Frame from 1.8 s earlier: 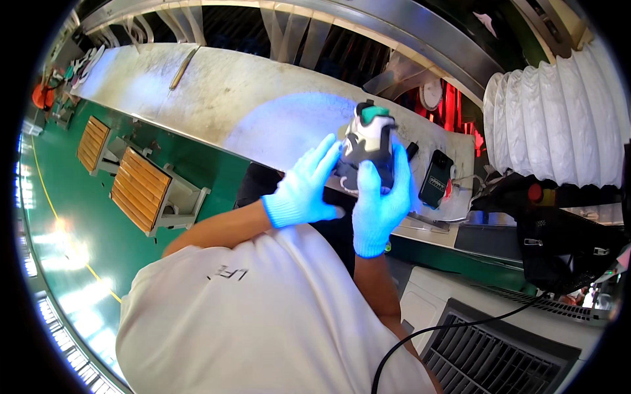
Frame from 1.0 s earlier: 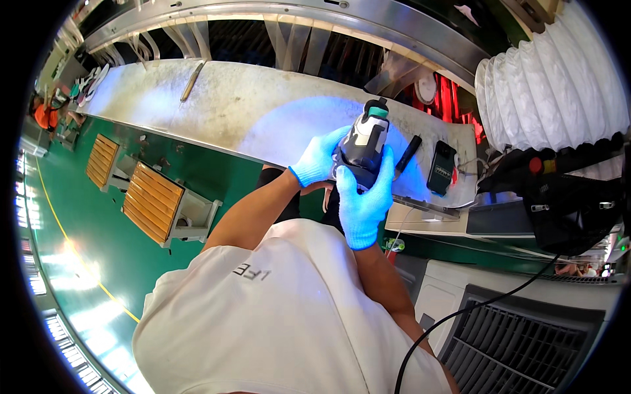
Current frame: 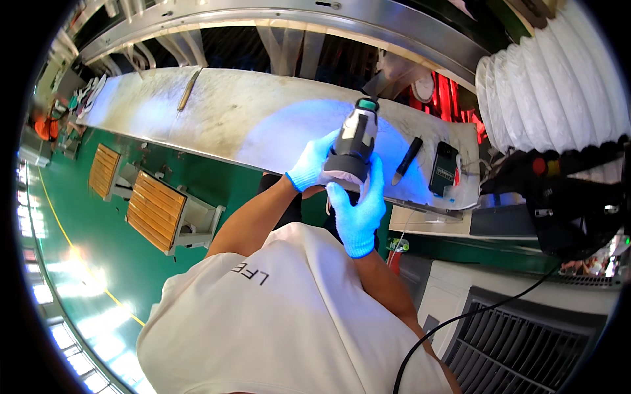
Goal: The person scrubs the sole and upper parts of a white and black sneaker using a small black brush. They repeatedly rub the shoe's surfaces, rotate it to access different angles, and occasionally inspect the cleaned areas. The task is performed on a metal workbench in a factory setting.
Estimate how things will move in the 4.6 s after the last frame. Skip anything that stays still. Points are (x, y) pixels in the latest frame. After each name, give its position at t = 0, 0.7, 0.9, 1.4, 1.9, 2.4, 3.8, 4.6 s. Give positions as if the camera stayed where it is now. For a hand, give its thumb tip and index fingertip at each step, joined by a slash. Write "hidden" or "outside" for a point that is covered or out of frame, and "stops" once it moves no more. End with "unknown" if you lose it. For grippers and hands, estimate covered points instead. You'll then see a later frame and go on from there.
white and black sneaker: (354, 146) (364, 147) (372, 145) (372, 150) (383, 156) (396, 166) (387, 186) (328, 170)
black-handled scraper tool: (407, 160) (407, 160) (407, 160) (407, 160) (407, 160) (407, 160) (407, 160) (410, 147)
left hand: (353, 174)/(352, 135) (339, 160)/(360, 106) (353, 161)/(360, 124) (350, 173)/(361, 131) (362, 171)/(385, 134) (373, 176)/(388, 146) (379, 206)/(384, 188) (318, 212)/(309, 133)
right hand: (331, 184)/(375, 156) (371, 182)/(377, 126) (402, 186)/(403, 115) (402, 175)/(395, 130) (401, 181)/(398, 137) (427, 177)/(415, 133) (416, 193)/(409, 168) (401, 145)/(425, 135)

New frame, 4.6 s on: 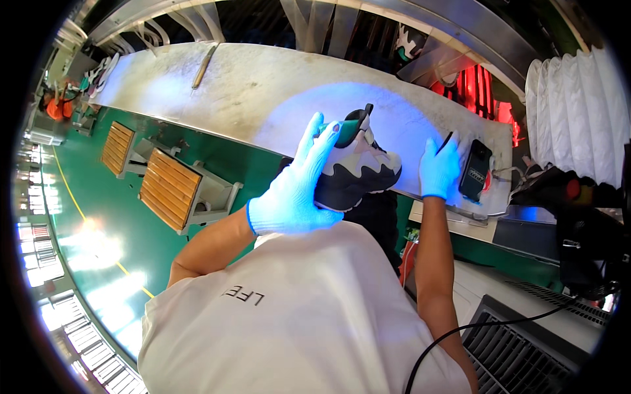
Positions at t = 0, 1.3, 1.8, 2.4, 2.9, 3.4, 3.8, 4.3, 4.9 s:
white and black sneaker: (355, 165) (340, 148) (333, 151) (336, 155) (337, 141) (396, 141) (352, 143) (370, 148) (369, 147)
black-handled scraper tool: (445, 144) (393, 134) (379, 137) (382, 141) (414, 127) (423, 144) (408, 125) (413, 133) (416, 159)
left hand: (340, 209)/(337, 123) (339, 201)/(335, 107) (337, 193)/(341, 125) (337, 195)/(337, 131) (320, 169)/(322, 120) (387, 166)/(399, 134) (308, 148)/(322, 123) (356, 173)/(364, 99) (359, 179)/(388, 128)
right hand: (432, 138)/(458, 130) (432, 115)/(400, 128) (427, 114)/(394, 123) (423, 95)/(396, 113) (424, 82)/(420, 104) (414, 129)/(411, 135) (389, 129)/(393, 132) (391, 132)/(395, 136) (380, 164)/(413, 135)

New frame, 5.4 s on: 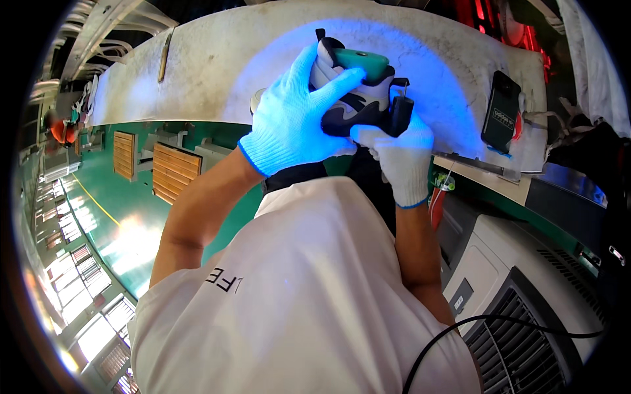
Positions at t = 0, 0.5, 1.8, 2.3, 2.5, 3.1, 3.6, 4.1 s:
white and black sneaker: (347, 98) (344, 105) (341, 102) (349, 103) (347, 108) (283, 124) (291, 132) (292, 132)
black-handled scraper tool: (400, 116) (434, 134) (394, 110) (427, 126) (397, 128) (326, 82) (329, 89) (331, 85)
left hand: (345, 143)/(362, 74) (339, 143)/(357, 80) (336, 145)/(357, 86) (343, 143)/(365, 76) (344, 152)/(355, 73) (284, 127)/(261, 109) (295, 140)/(277, 127) (288, 139)/(274, 124)
right hand: (358, 128)/(378, 108) (457, 96)/(443, 112) (391, 68)/(379, 83) (391, 124)/(408, 103) (361, 144)/(376, 110) (308, 121)/(300, 74) (308, 120)/(304, 80) (309, 116)/(309, 80)

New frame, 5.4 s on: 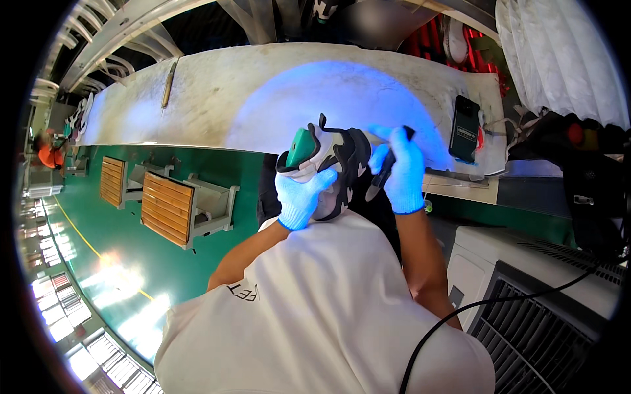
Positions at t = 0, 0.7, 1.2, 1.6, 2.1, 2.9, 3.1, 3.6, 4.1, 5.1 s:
white and black sneaker: (329, 165) (336, 168) (341, 162) (338, 172) (341, 160) (341, 160) (341, 158) (341, 165) (342, 166) (331, 144)
black-handled scraper tool: (387, 165) (384, 135) (383, 138) (382, 134) (382, 129) (371, 118) (385, 129) (374, 128) (384, 129) (409, 150)
left hand: (333, 173)/(320, 158) (350, 186)/(325, 153) (351, 176)/(321, 149) (353, 184)/(323, 155) (349, 184)/(318, 153) (350, 177)/(321, 151) (351, 173)/(322, 147) (351, 185)/(322, 152) (353, 190)/(325, 155) (333, 153)/(347, 118)
right hand: (396, 130)/(377, 131) (367, 114)/(360, 117) (380, 107)/(370, 116) (362, 120)/(360, 121) (367, 111)/(357, 118) (355, 108)/(349, 116) (375, 100)/(361, 106) (352, 116)/(344, 123) (366, 115)/(360, 120) (424, 125)/(404, 128)

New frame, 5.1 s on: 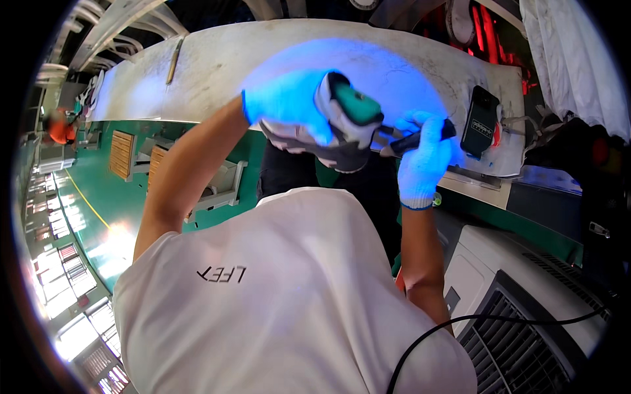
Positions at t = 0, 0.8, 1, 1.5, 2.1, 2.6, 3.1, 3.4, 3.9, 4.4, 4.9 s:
white and black sneaker: (330, 128) (330, 118) (332, 117) (307, 114) (305, 132) (305, 124) (306, 130) (339, 96) (320, 91) (327, 108) (328, 113)
black-handled scraper tool: (416, 140) (397, 106) (397, 99) (407, 152) (372, 95) (347, 81) (320, 92) (375, 85) (356, 133) (379, 100) (382, 106)
left hand: (330, 137)/(350, 101) (343, 110)/(346, 62) (344, 110)/(347, 60) (315, 137)/(301, 93) (308, 152)/(302, 139) (305, 139)/(302, 118) (309, 137)/(306, 119) (323, 107)/(322, 55) (336, 138)/(291, 87) (331, 170)/(299, 96) (328, 171)/(302, 98)
right hand: (434, 115)/(412, 116) (441, 74)/(411, 72) (419, 59)/(402, 66) (432, 110)/(412, 125) (360, 81)/(345, 90) (328, 76)/(327, 91) (310, 98)/(315, 103) (359, 67)/(353, 73) (345, 99)/(342, 99) (357, 93)/(358, 98) (361, 99)/(359, 105)

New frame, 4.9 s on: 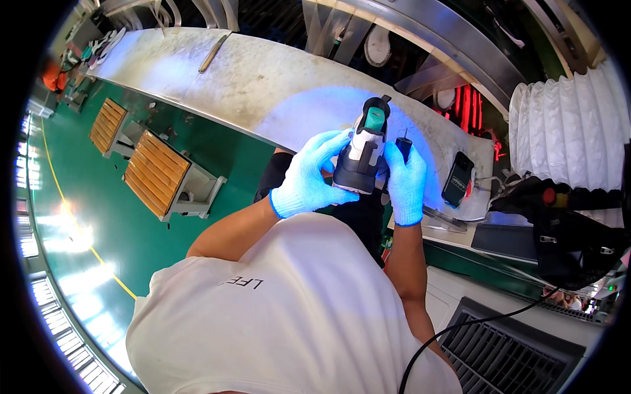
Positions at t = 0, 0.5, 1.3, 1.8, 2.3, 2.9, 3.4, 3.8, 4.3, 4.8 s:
white and black sneaker: (363, 149) (365, 146) (371, 147) (387, 170) (404, 164) (351, 114) (348, 115) (343, 118) outside hidden
black-handled scraper tool: (401, 154) (407, 153) (414, 130) (448, 158) (455, 174) (383, 148) (378, 151) (415, 139) stops
left hand: (352, 194)/(352, 131) (354, 190)/(354, 126) (366, 185)/(363, 132) (378, 199)/(393, 177) (384, 173)/(415, 146) (330, 131)/(332, 98) (328, 131)/(329, 98) (317, 141)/(319, 106) outside unknown
right hand: (388, 145)/(383, 149) (398, 141)/(392, 145) (438, 94)/(417, 97) (472, 154)/(451, 147) (478, 154)/(465, 155) (375, 146)/(378, 150) (371, 149)/(376, 152) (403, 139)/(425, 130) stops

